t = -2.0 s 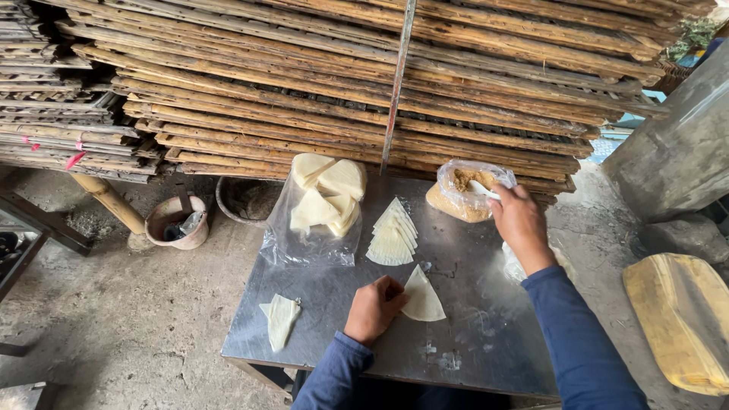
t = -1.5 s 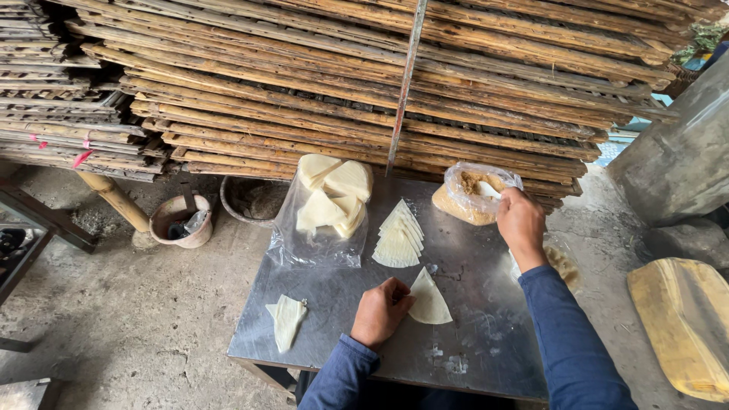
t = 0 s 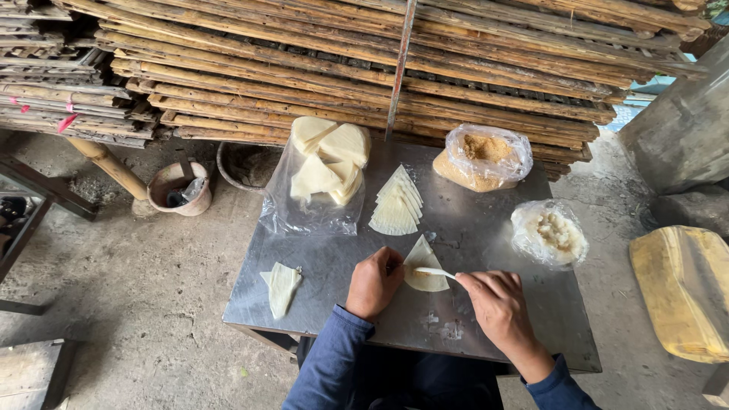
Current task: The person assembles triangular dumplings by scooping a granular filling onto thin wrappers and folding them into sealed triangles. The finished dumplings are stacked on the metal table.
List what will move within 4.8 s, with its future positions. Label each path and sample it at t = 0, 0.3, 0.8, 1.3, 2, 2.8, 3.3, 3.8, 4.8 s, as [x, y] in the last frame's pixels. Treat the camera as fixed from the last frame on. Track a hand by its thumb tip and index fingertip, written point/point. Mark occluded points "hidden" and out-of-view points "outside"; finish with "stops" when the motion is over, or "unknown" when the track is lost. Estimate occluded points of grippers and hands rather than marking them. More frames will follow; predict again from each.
white plastic spoon: [434, 272] [434, 271] [437, 262] [501, 150] [500, 150] [433, 272] [429, 279] [434, 282] [480, 156]
right hand: [469, 287]/[462, 273] [468, 289]/[460, 275] [469, 280]/[466, 269] [521, 157]/[519, 155] [528, 156]/[524, 154] [466, 284]/[460, 274] [461, 295]/[456, 285] [464, 298]/[460, 287] [494, 176]/[488, 145]

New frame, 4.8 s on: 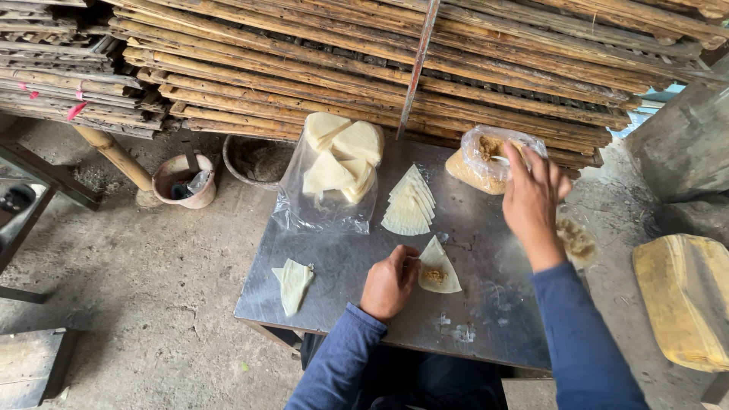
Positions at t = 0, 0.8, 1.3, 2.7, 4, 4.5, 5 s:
left hand: [417, 266]/[414, 255] [422, 275]/[424, 259] [422, 277]/[426, 260] [427, 281]/[429, 272] [432, 266]/[433, 259] [426, 262]/[422, 251] [432, 277]/[429, 268]
right hand: [512, 180]/[507, 149] [457, 289]/[455, 283] [461, 287]/[454, 273] [440, 290]/[436, 279] [445, 271]/[443, 265] [441, 268]/[437, 264] [438, 281]/[441, 270]

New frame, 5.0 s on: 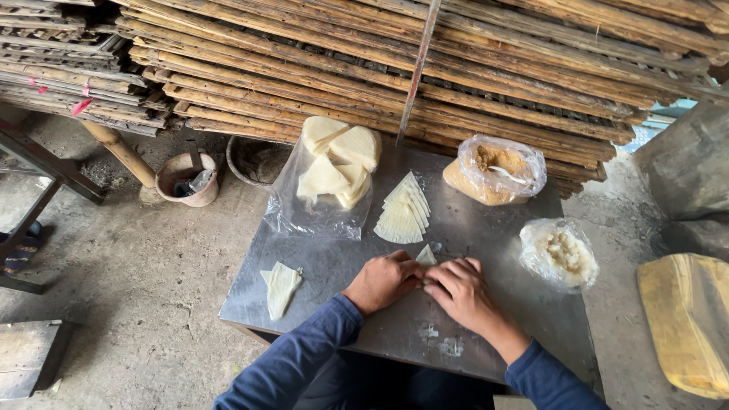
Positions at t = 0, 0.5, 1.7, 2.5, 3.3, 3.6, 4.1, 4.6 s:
thin triangular dumpling wrapper: [425, 268] [424, 266] [423, 264] [424, 260] [424, 274] [424, 270] [431, 254] [425, 246]
left hand: [420, 284]/[418, 275] [414, 280]/[414, 270] [419, 273]/[414, 263] [418, 268]/[417, 259] [418, 281]/[417, 273] [414, 273]/[420, 255] [406, 255]/[409, 234] [396, 244]/[399, 231]
right hand: [426, 289]/[429, 278] [424, 287]/[428, 276] [428, 273]/[427, 263] [430, 273]/[427, 263] [430, 285]/[430, 277] [417, 294]/[429, 262] [426, 275]/[439, 227] [433, 252]/[429, 239]

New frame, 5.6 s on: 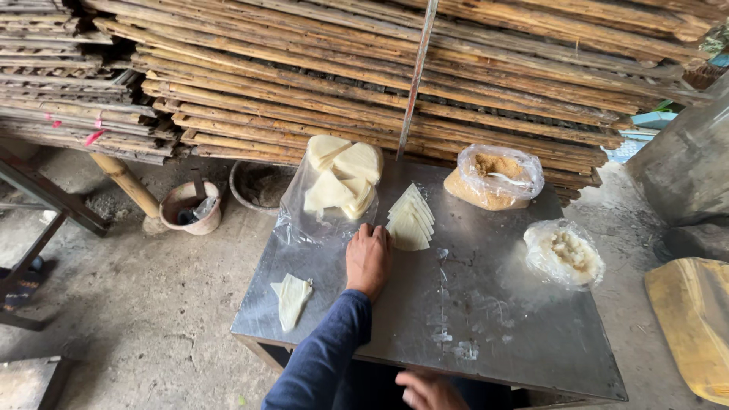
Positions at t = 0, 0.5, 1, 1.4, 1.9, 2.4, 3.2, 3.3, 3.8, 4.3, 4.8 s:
white plastic spoon: [508, 179] [508, 179] [508, 179] [508, 179] [508, 179] [506, 175] [509, 175] [509, 174] [512, 174] [490, 214] [443, 289]
thin triangular dumpling wrapper: [407, 231] [411, 227] [441, 222] [430, 269] [433, 296] stops
left hand: [390, 238]/[382, 239] [399, 235]/[392, 232] [395, 237]/[392, 236] [409, 254]/[406, 257] [420, 308]/[412, 280] [413, 295]/[412, 284] [416, 291]/[411, 284] [416, 291]/[412, 283] [415, 291]/[411, 283] [414, 288]/[411, 281] [411, 285]/[407, 278]
right hand: [407, 384]/[399, 370] [406, 256]/[416, 231] [455, 216]/[454, 213] [434, 296]/[431, 283] [484, 236]/[494, 222] [522, 181]/[519, 176] [528, 177]/[524, 174] [528, 176]/[525, 173] [531, 179]/[527, 176] [516, 226]/[512, 218] [470, 302]/[463, 288]

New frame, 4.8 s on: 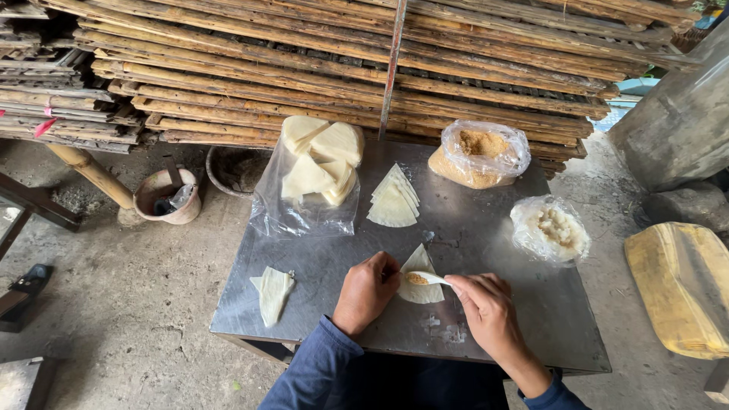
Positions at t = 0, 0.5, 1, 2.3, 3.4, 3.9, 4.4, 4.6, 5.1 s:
white plastic spoon: [431, 279] [425, 278] [486, 167] [481, 153] stops
left hand: [398, 276]/[393, 269] [395, 275]/[392, 268] [395, 277]/[391, 271] [399, 276]/[397, 268] [403, 281]/[397, 274] [404, 281]/[403, 274] [406, 290]/[407, 278] [408, 288]/[408, 279] [410, 313]/[412, 289]
right hand: [459, 290]/[451, 276] [452, 294]/[444, 280] [511, 189]/[505, 182] [573, 349]/[582, 297] [443, 303]/[442, 294] [441, 295]/[436, 282] [435, 292]/[432, 282] [428, 294]/[427, 283] [428, 306]/[422, 293]

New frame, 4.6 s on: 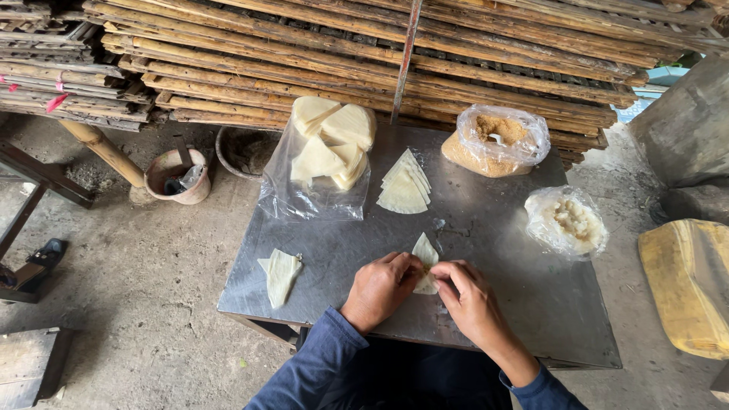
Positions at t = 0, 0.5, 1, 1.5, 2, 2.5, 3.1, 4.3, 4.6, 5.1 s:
left hand: [416, 275]/[416, 266] [417, 300]/[421, 276] [420, 291]/[419, 274] [422, 262]/[421, 254] [417, 279]/[417, 256] [417, 289]/[424, 275] [416, 287]/[419, 275] [416, 290]/[422, 272] [420, 283]/[420, 269] [422, 262]/[420, 257]
right hand: [436, 282]/[436, 271] [437, 294]/[431, 281] [433, 280]/[430, 270] [433, 261]/[433, 256] [458, 265]/[456, 258] [455, 293]/[456, 282] [448, 288]/[449, 283] [440, 285]/[434, 276] [433, 293]/[432, 276] [435, 265]/[435, 259]

